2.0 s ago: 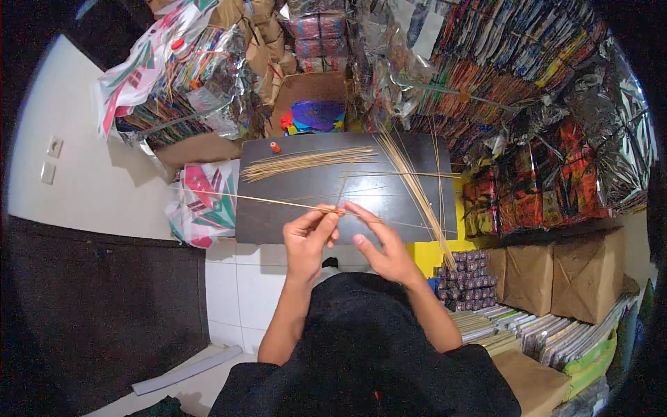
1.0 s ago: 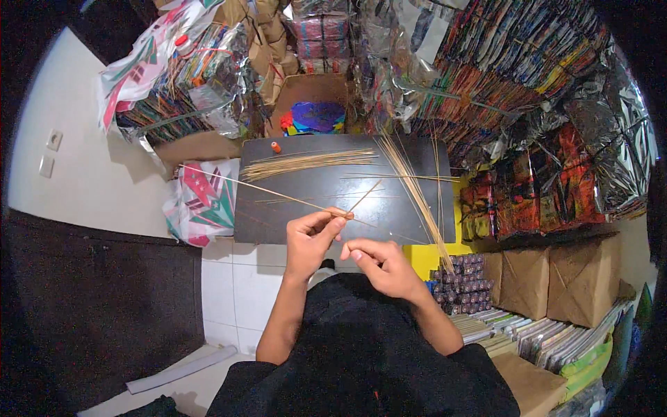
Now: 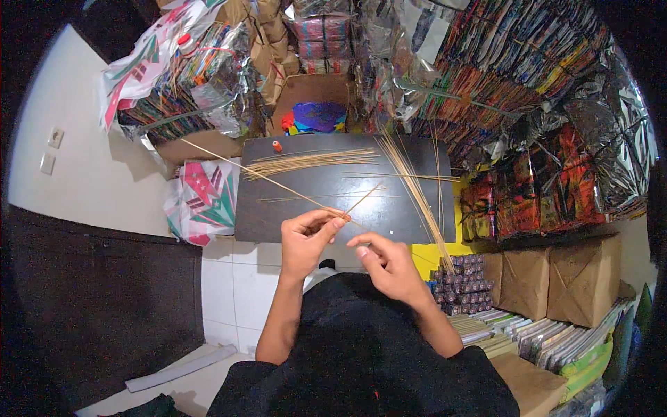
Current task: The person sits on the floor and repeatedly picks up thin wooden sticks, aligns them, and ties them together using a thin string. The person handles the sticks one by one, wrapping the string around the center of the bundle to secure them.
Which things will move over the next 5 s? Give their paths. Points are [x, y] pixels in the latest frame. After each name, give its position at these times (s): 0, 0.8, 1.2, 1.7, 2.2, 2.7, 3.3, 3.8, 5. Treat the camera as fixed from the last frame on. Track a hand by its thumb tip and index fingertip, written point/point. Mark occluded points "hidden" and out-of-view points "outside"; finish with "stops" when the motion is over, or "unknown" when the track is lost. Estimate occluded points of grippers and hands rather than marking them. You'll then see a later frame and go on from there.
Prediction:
crossed pair of thin wooden sticks: [342, 216] [359, 229] [359, 231] [359, 232] [359, 239] [358, 239] [358, 242] [359, 242] [345, 235]
left hand: [342, 220]/[343, 215] [356, 235]/[357, 228] [358, 238]/[358, 229] [355, 240]/[356, 232] [357, 245]/[356, 239] [354, 245]/[353, 240] [354, 248]/[353, 244] [355, 247]/[354, 243] [343, 241]/[347, 240]
right hand: [361, 251]/[354, 245] [366, 241]/[371, 241] [366, 242]/[373, 246] [365, 243]/[367, 245] [365, 247]/[365, 248] [363, 249]/[364, 250] [362, 253]/[360, 255] [362, 252]/[358, 252] [373, 242]/[367, 245]

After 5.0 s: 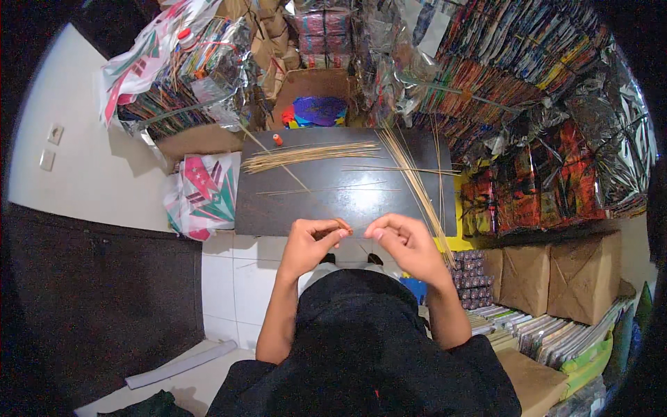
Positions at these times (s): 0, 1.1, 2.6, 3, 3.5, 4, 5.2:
crossed pair of thin wooden sticks: [346, 227] [318, 202] [343, 225] [315, 205] [304, 193] [316, 198] [302, 192]
left hand: [344, 233]/[348, 232] [316, 205]/[319, 198] [339, 229]/[342, 227] [314, 208]/[316, 204] [303, 196]/[306, 192] [318, 201]/[321, 200] [302, 196]/[303, 188]
right hand: [375, 233]/[368, 236] [371, 236]/[367, 211] [414, 194]/[406, 197] [392, 222]/[386, 229] [365, 254]/[358, 261] [372, 257]/[365, 265] [375, 244]/[367, 254]

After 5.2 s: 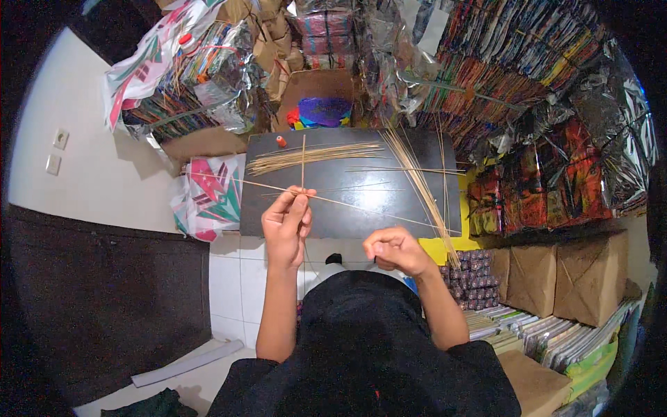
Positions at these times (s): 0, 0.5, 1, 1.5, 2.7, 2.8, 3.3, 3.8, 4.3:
crossed pair of thin wooden sticks: [302, 194] [319, 194] [350, 226] [305, 217] [346, 225] [344, 227] [316, 194] [337, 203] [351, 210]
left hand: [302, 198]/[303, 190] [319, 198]/[320, 191] [348, 227]/[351, 223] [302, 221]/[306, 214] [344, 228]/[346, 224] [341, 230]/[343, 227] [315, 197]/[319, 192] [334, 207]/[333, 193] [350, 212]/[348, 194]
right hand: [374, 246]/[367, 256] [368, 256]/[361, 266] [402, 214]/[393, 223] [403, 236]/[394, 244] [402, 208]/[393, 218] [414, 200]/[405, 210] [384, 229]/[380, 239] [388, 232]/[380, 239] [403, 196]/[392, 201]

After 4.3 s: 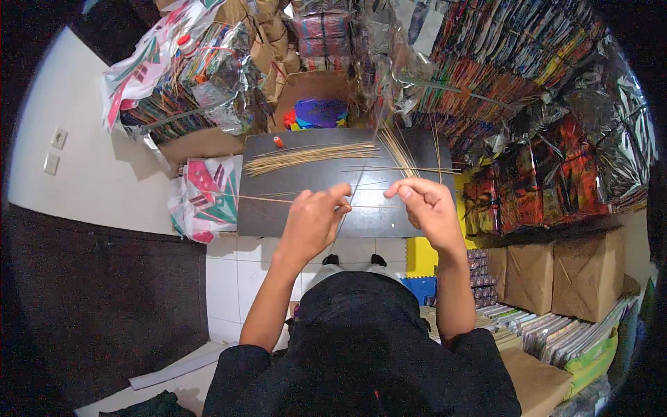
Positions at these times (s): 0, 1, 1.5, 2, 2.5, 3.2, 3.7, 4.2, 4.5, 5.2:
crossed pair of thin wooden sticks: [348, 206] [351, 215] [351, 221] [359, 231] [355, 228] [353, 220] [334, 202] [325, 195] [331, 193] [351, 200]
left hand: [347, 209]/[346, 191] [350, 221]/[353, 183] [350, 226]/[349, 173] [357, 234]/[368, 200] [352, 229]/[338, 212] [349, 221]/[341, 202] [330, 204]/[334, 183] [322, 196]/[326, 176] [327, 194]/[331, 172] [347, 203]/[356, 177]
right hand: [400, 191]/[388, 197] [384, 186]/[378, 188] [378, 185]/[372, 184] [366, 200]/[359, 202] [390, 187]/[392, 168] [365, 215]/[368, 205] [368, 245]/[368, 239] [399, 247]/[398, 246] [406, 220]/[405, 203] [357, 211]/[355, 196]

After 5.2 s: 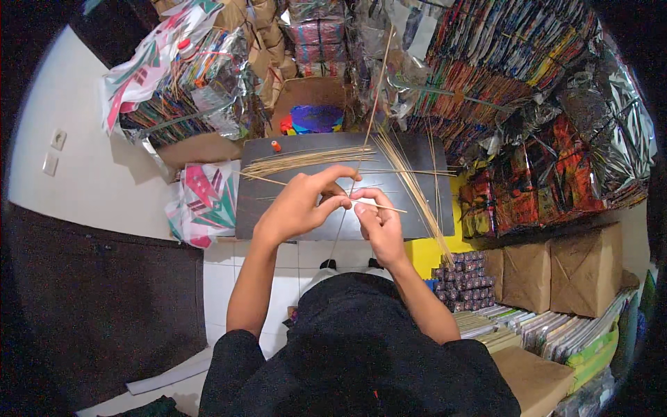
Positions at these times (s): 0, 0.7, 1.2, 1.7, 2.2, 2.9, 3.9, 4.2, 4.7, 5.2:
crossed pair of thin wooden sticks: [349, 199] [368, 187] [366, 180] [369, 166] [367, 176] [326, 215] [329, 189] [330, 192] [335, 203] [336, 216]
left hand: [346, 202]/[354, 176] [356, 199]/[355, 192] [362, 184]/[363, 180] [366, 164]/[369, 165] [362, 175]/[364, 177] [325, 217]/[328, 216] [323, 193]/[325, 190] [326, 197]/[328, 195] [332, 207]/[334, 205] [338, 219]/[341, 218]
right hand: [355, 211]/[353, 196] [374, 192]/[373, 191] [376, 188]/[372, 184] [377, 177]/[373, 173] [376, 165]/[372, 163] [374, 184]/[373, 180] [352, 219]/[346, 189] [341, 217]/[331, 204] [342, 213]/[335, 213] [350, 205]/[347, 204]

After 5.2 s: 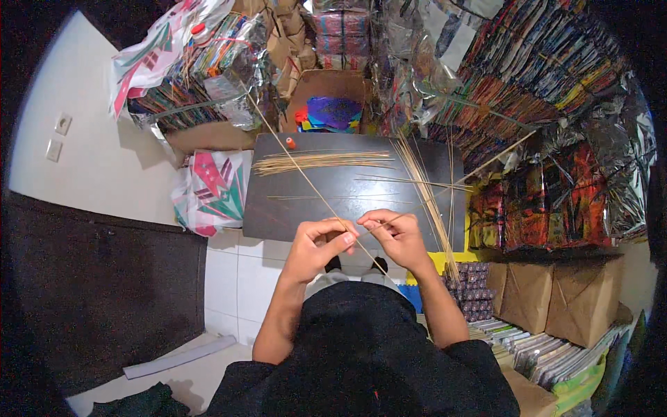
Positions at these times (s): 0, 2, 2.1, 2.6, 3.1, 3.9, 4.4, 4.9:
crossed pair of thin wooden sticks: [352, 237] [310, 231] [311, 233] [324, 258] [328, 216] [330, 235] [326, 253] [321, 230]
left hand: [354, 240]/[357, 238] [306, 225]/[309, 223] [311, 237]/[313, 236] [318, 262]/[321, 259] [328, 219]/[327, 215] [325, 237]/[330, 237] [327, 255]/[328, 252] [321, 236]/[320, 232]
right hand: [367, 224]/[364, 222] [371, 241]/[366, 241] [376, 238]/[373, 237] [381, 249]/[376, 254] [380, 258]/[373, 258] [366, 238]/[363, 239] [380, 244]/[378, 249] [373, 260]/[363, 260]

